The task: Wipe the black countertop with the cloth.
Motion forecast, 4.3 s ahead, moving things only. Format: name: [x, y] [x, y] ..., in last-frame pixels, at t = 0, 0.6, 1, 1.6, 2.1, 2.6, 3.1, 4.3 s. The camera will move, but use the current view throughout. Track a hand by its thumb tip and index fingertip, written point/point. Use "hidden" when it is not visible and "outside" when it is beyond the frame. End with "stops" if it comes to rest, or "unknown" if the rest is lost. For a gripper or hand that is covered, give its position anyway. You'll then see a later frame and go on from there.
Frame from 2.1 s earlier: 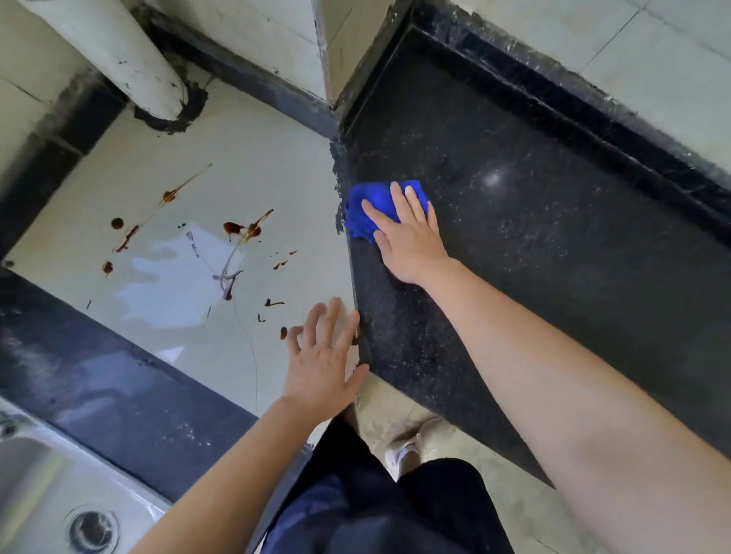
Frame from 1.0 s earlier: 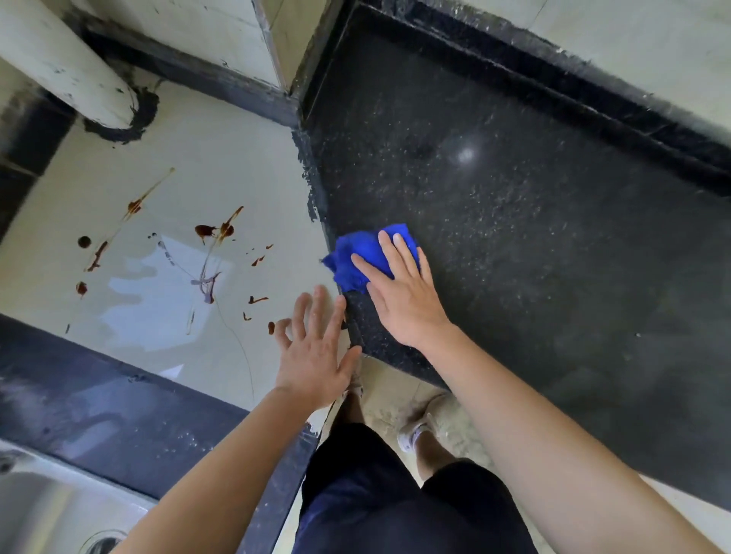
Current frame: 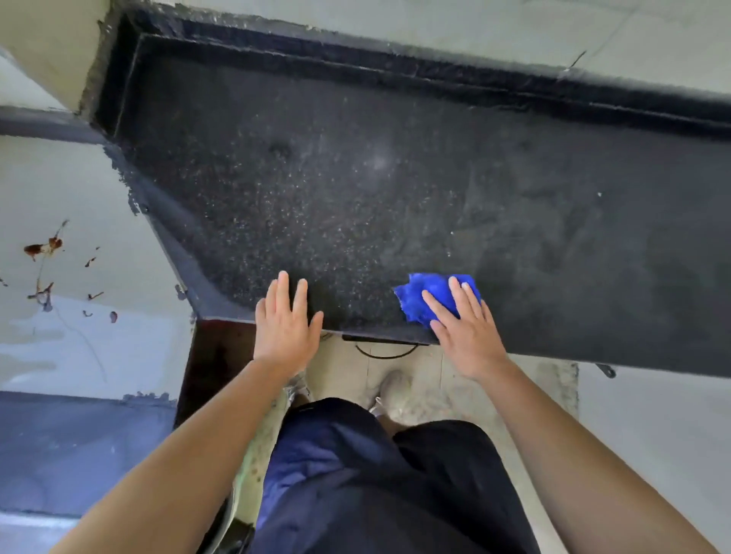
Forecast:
blue cleaning cloth: [437, 299] [401, 272] [555, 260] [449, 306] [349, 288] [351, 310] [209, 292] [158, 318]
left hand: [318, 312]/[299, 281] [361, 330]/[343, 302] [385, 304]/[368, 274] [360, 316]/[341, 291] [296, 357]/[272, 329] [208, 355]/[185, 328] [143, 392]/[130, 366] [70, 369]/[38, 365]
right hand: [440, 322]/[433, 294] [400, 296]/[394, 269] [536, 273]/[552, 254] [460, 332]/[443, 310] [354, 318]/[333, 294] [357, 340]/[338, 312] [212, 314]/[191, 290] [174, 340]/[145, 329]

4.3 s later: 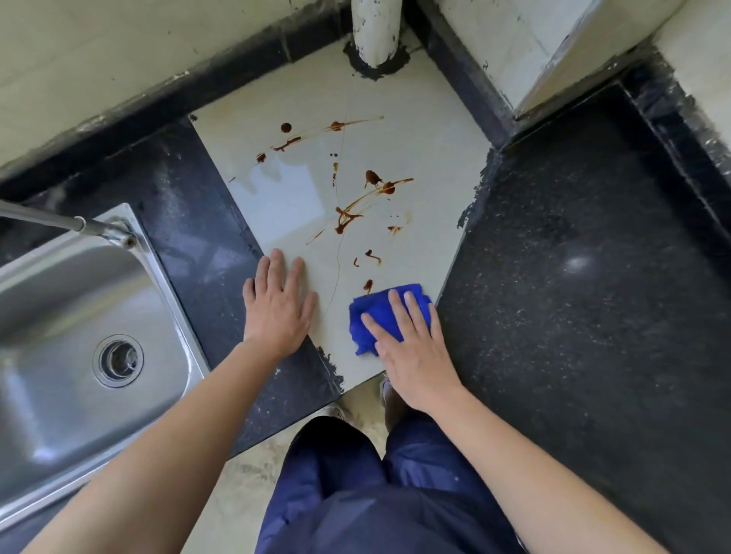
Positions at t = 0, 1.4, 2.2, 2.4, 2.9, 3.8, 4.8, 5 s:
blue cleaning cloth: [391, 319] [379, 266] [338, 278] [328, 177] [330, 302] [375, 190] [350, 197] [413, 140]
left hand: [311, 291]/[294, 260] [315, 286]/[292, 253] [272, 272]/[244, 251] [271, 272]/[244, 251] [261, 275]/[242, 251] [267, 269]/[245, 247] [285, 238]/[259, 214] [286, 238]/[258, 214]
right hand: [384, 348]/[374, 314] [371, 292]/[364, 264] [336, 304]/[322, 281] [318, 198]/[311, 172] [339, 324]/[317, 309] [366, 212]/[361, 183] [347, 222]/[335, 196] [402, 162]/[404, 134]

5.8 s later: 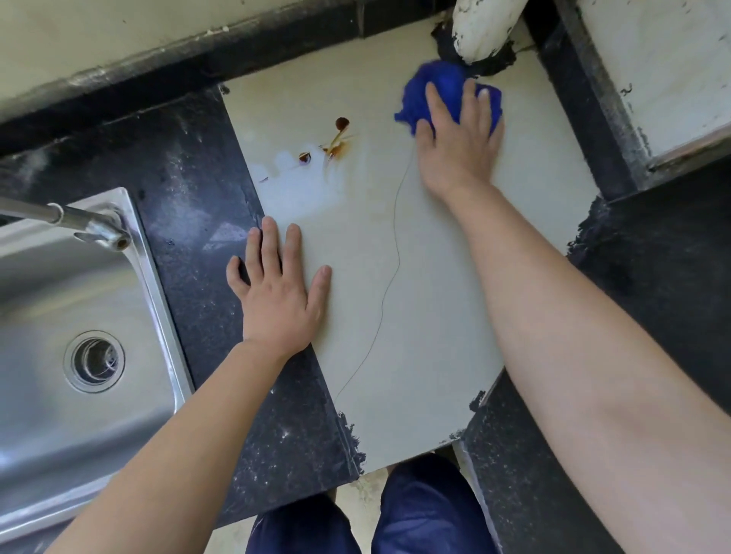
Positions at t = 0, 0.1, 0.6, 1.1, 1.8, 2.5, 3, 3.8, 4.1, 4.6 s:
blue cleaning cloth: [448, 99] [388, 103] [406, 102] [335, 107] [359, 61] [370, 116] [356, 260] [262, 96] [347, 232] [272, 120]
left hand: [320, 267]/[288, 229] [321, 268]/[289, 230] [291, 249]/[239, 205] [290, 245]/[240, 205] [291, 247]/[241, 205] [291, 247]/[242, 206] [284, 245]/[242, 207] [254, 266]/[223, 227] stops
right hand: [425, 120]/[435, 84] [369, 128]/[371, 91] [389, 123]/[392, 88] [331, 133]/[320, 99] [352, 83]/[350, 51] [358, 142]/[354, 107] [351, 293]/[337, 259] [253, 126]/[244, 94] [350, 267]/[329, 240] [263, 151]/[253, 117]

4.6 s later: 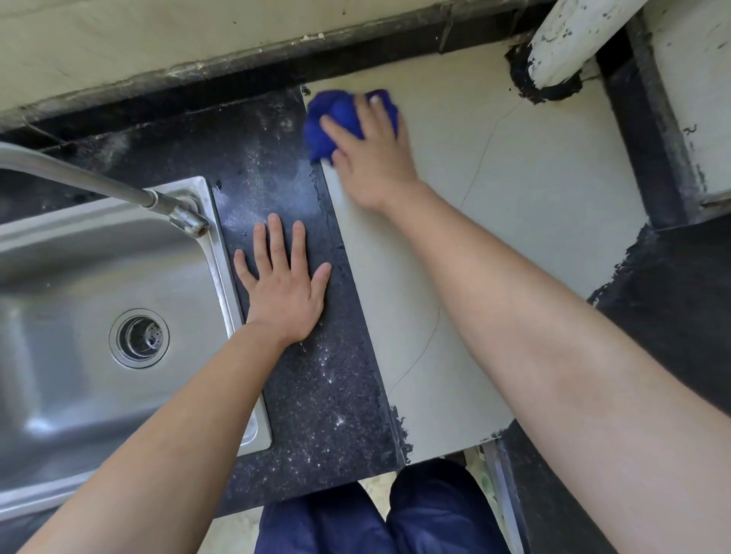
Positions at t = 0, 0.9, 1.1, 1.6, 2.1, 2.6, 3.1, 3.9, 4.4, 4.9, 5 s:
blue cleaning cloth: [349, 124] [431, 396] [436, 430] [351, 437] [390, 273] [263, 273] [295, 275] [277, 278] [315, 449] [299, 407] [324, 455]
left hand: [322, 263]/[293, 223] [329, 289]/[299, 245] [317, 367]/[290, 320] [251, 468]/[213, 429] [269, 429]/[234, 392] [268, 429]/[234, 393] [258, 429]/[236, 392] [258, 430]/[234, 391] [234, 447]/[221, 407] [218, 454]/[204, 412] [218, 454]/[204, 412]
right hand: [339, 153]/[330, 119] [426, 428]/[422, 386] [427, 461]/[430, 413] [349, 470]/[327, 437] [383, 300]/[379, 261] [261, 306]/[246, 272] [290, 302]/[278, 266] [268, 303]/[257, 266] [313, 483]/[294, 449] [289, 437]/[280, 400] [314, 487]/[302, 450]

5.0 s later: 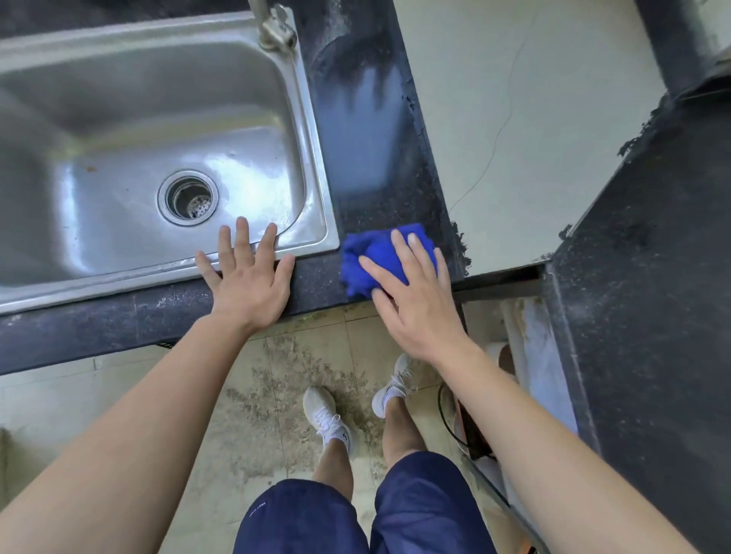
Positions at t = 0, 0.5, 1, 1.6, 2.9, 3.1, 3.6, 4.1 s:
blue cleaning cloth: [388, 260] [385, 263] [288, 288] [323, 280] [223, 291] [152, 312] [378, 256] [306, 278]
left hand: [287, 253]/[271, 224] [287, 255]/[272, 224] [212, 330]/[177, 298] [219, 326]/[181, 294] [93, 352]/[52, 336] [92, 356]/[49, 339] [184, 307]/[150, 270] [186, 306]/[153, 269]
right hand: [378, 290]/[366, 260] [373, 291]/[364, 262] [288, 316]/[272, 287] [313, 308]/[306, 276] [211, 325]/[205, 289] [148, 347]/[130, 313] [372, 283]/[371, 246] [298, 314]/[290, 275]

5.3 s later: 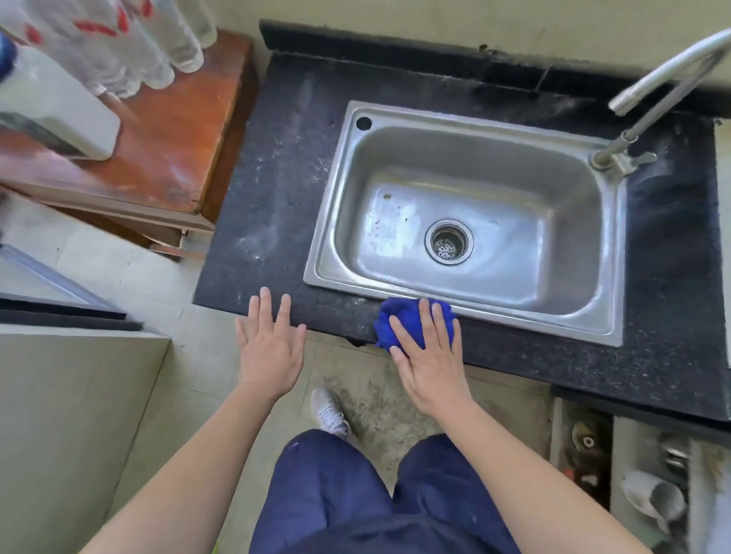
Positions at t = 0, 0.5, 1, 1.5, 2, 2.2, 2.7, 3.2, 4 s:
blue cleaning cloth: [413, 323] [396, 326] [349, 308] [362, 327] [218, 268] [236, 285] [240, 272] [267, 283] [249, 222]
left hand: [299, 327]/[281, 300] [269, 327]/[257, 302] [260, 325]/[254, 303] [221, 317]/[215, 290] [157, 320]/[157, 304] [173, 306]/[172, 290] [178, 319]/[184, 305] [208, 303]/[215, 285] [214, 298]/[221, 282]
right hand: [398, 346]/[397, 316] [388, 349]/[388, 319] [324, 328]/[333, 302] [353, 352]/[353, 323] [202, 287]/[206, 267] [233, 309]/[233, 290] [230, 293]/[230, 270] [261, 304]/[265, 287] [248, 243]/[242, 227]

